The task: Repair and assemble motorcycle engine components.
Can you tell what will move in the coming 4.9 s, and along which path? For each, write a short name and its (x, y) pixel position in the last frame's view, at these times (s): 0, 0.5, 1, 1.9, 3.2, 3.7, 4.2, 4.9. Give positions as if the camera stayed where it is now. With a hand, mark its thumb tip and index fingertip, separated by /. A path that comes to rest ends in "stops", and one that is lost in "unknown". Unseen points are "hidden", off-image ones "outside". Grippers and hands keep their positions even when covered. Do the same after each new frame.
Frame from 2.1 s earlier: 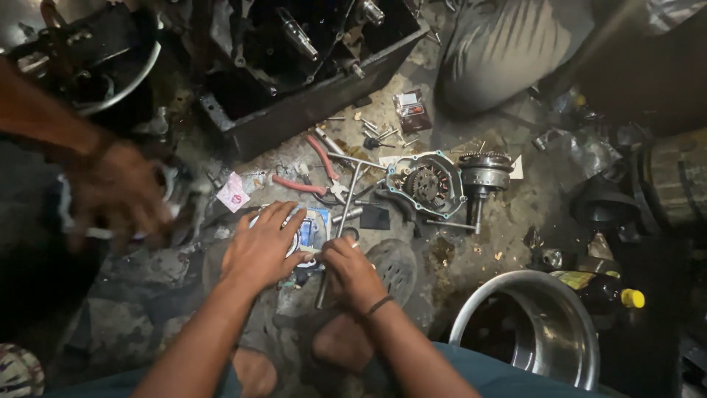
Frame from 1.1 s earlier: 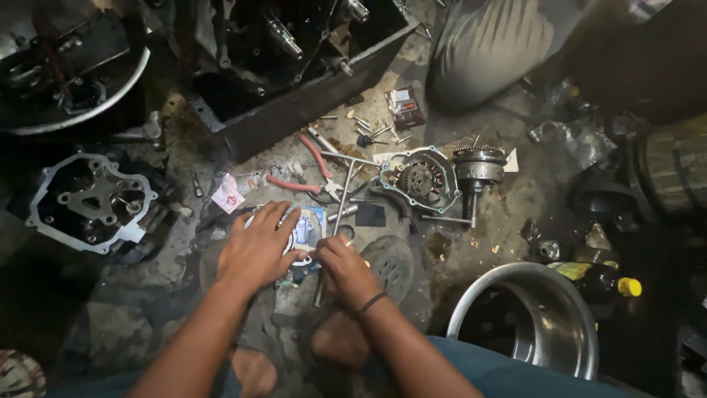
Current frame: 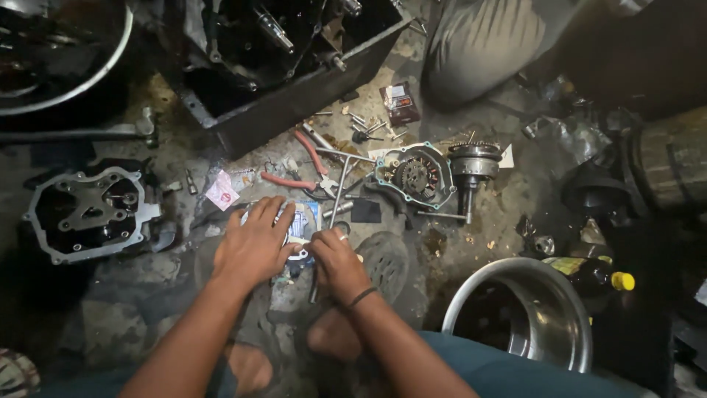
T-handle socket wrench: (335, 211) (335, 211) (335, 211) (335, 211) (335, 211) (335, 211) (335, 211) (317, 213)
small thin metal blade: hidden hidden hidden hidden (313, 205) (304, 210) (301, 216) (332, 220)
left hand: (297, 248)/(290, 203) (297, 245)/(289, 203) (297, 240)/(288, 203) (298, 246)/(291, 203) (297, 240)/(282, 211) (296, 235)/(283, 205) (298, 238)/(288, 201) (284, 225)/(275, 198)
right hand: (318, 259)/(307, 248) (311, 251)/(308, 247) (313, 238)/(308, 233) (309, 257)/(306, 250) (326, 207)/(328, 201) (325, 215)/(322, 208) (321, 217)/(314, 209) (316, 241)/(342, 218)

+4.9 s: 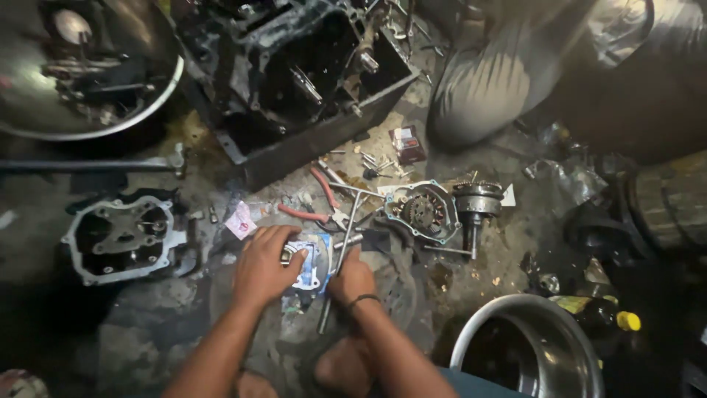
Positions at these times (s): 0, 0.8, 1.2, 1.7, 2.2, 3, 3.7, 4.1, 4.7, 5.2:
T-handle socket wrench: (345, 244) (343, 278) (339, 285) (334, 306) (334, 302) (343, 310) (344, 315) (354, 325) (347, 344) (347, 347)
small thin metal blade: (349, 251) (389, 257) stops
left hand: (305, 254)/(297, 229) (307, 281)/(287, 228) (307, 279)/(288, 227) (306, 278)/(289, 228) (307, 279)/(289, 229) (306, 277)/(289, 228) (305, 274)/(287, 225) (305, 281)/(288, 232) (307, 279)/(290, 231) (308, 272)/(289, 222)
right hand: (331, 270)/(356, 249) (382, 344)/(387, 302) (396, 356)/(386, 324) (392, 369)/(381, 333) (390, 356)/(380, 318) (392, 369)/(382, 328) (395, 374)/(385, 330) (397, 377)/(387, 336) (393, 379)/(383, 341) (396, 385)/(386, 340)

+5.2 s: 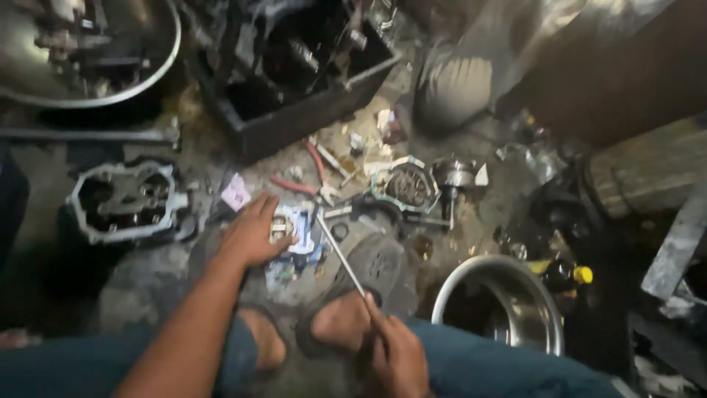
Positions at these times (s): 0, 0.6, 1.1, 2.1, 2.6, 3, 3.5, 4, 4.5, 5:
T-handle socket wrench: (344, 261) (343, 263) (342, 270) (345, 259) (342, 253) (337, 245) (334, 247) (331, 246) (333, 247) (333, 241)
left hand: (296, 243)/(276, 197) (294, 243)/(273, 199) (295, 241)/(273, 198) (294, 248)/(271, 205) (295, 244)/(273, 201) (295, 247)/(274, 203) (295, 245)/(275, 201) (296, 246)/(267, 198) stops
right hand: (380, 337)/(371, 296) (380, 335)/(369, 299) (381, 346)/(370, 309) (380, 331)/(369, 297) (374, 325)/(366, 286) (370, 311)/(361, 279) stops

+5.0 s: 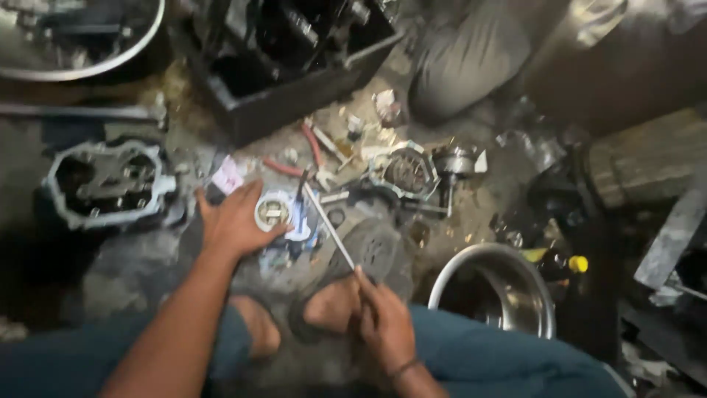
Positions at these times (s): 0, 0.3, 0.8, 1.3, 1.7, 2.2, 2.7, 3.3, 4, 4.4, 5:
T-handle socket wrench: (333, 231) (342, 238) (344, 239) (344, 248) (337, 246) (337, 245) (339, 260) (330, 227) (323, 218) (310, 217) (308, 224)
left hand: (291, 232)/(258, 184) (290, 233)/(257, 185) (291, 235)/(258, 188) (288, 233)/(259, 187) (275, 215)/(262, 188) (273, 214)/(259, 188) (269, 207)/(256, 183) (283, 220)/(241, 178) stops
right hand: (367, 304)/(360, 269) (376, 312)/(368, 278) (377, 313)/(372, 281) (378, 323)/(369, 286) (370, 322)/(362, 289) (372, 317)/(365, 283) (374, 338)/(367, 309) (366, 295)/(358, 261) (364, 289)/(353, 253) (359, 282)/(344, 247) (359, 286)/(343, 250)

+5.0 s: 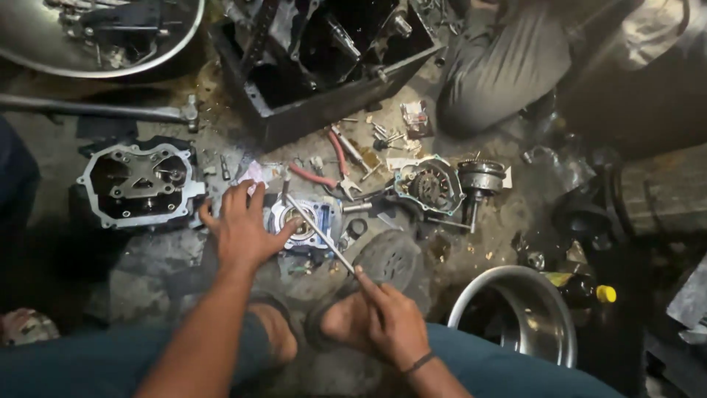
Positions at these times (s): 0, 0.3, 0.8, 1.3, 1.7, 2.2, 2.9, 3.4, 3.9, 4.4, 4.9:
T-handle socket wrench: (324, 238) (321, 230) (336, 229) (344, 232) (342, 228) (346, 239) (346, 238) (385, 221) (377, 228) (349, 244) (350, 243)
left hand: (296, 226)/(258, 187) (298, 223)/(258, 185) (297, 222)/(257, 183) (295, 227)/(257, 186) (292, 225)/(255, 186) (292, 225)/(258, 189) (312, 222)/(294, 196) (311, 222)/(292, 201) (310, 225)/(299, 203) (309, 235)/(278, 188) (309, 254)/(280, 184)
right hand: (372, 306)/(359, 268) (371, 300)/(356, 265) (381, 303)/(370, 267) (384, 302)/(373, 264) (385, 297)/(373, 260) (384, 307)/(375, 273) (382, 308)/(376, 274) (406, 296)/(409, 267) (395, 296)/(399, 269) (387, 317)/(379, 280) (384, 310)/(378, 277)

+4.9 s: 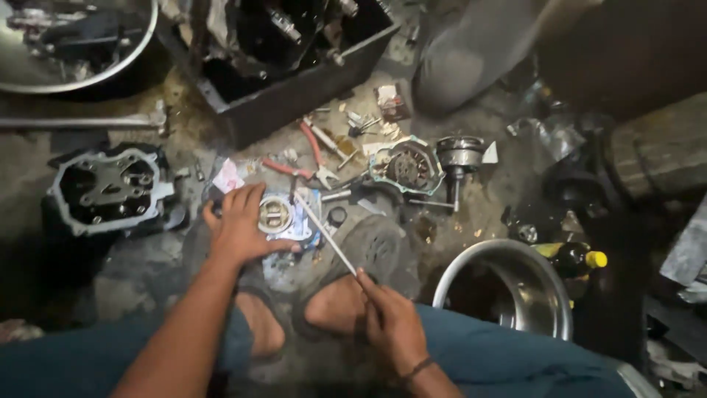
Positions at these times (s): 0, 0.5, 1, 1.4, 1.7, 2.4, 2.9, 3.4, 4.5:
T-handle socket wrench: (329, 240) (358, 215) (332, 251) (327, 237) (324, 239) (324, 235) (329, 235) (324, 231) (320, 224)
left hand: (294, 256)/(259, 190) (290, 250)/(264, 191) (284, 255)/(251, 188) (288, 246)/(248, 192) stops
right hand: (369, 302)/(359, 271) (383, 287)/(385, 258) (365, 320)/(359, 291) (360, 311)/(355, 278) (360, 304)/(351, 273) (363, 306)/(354, 275) (363, 306)/(357, 276) (361, 304)/(352, 271) (358, 290)/(350, 259)

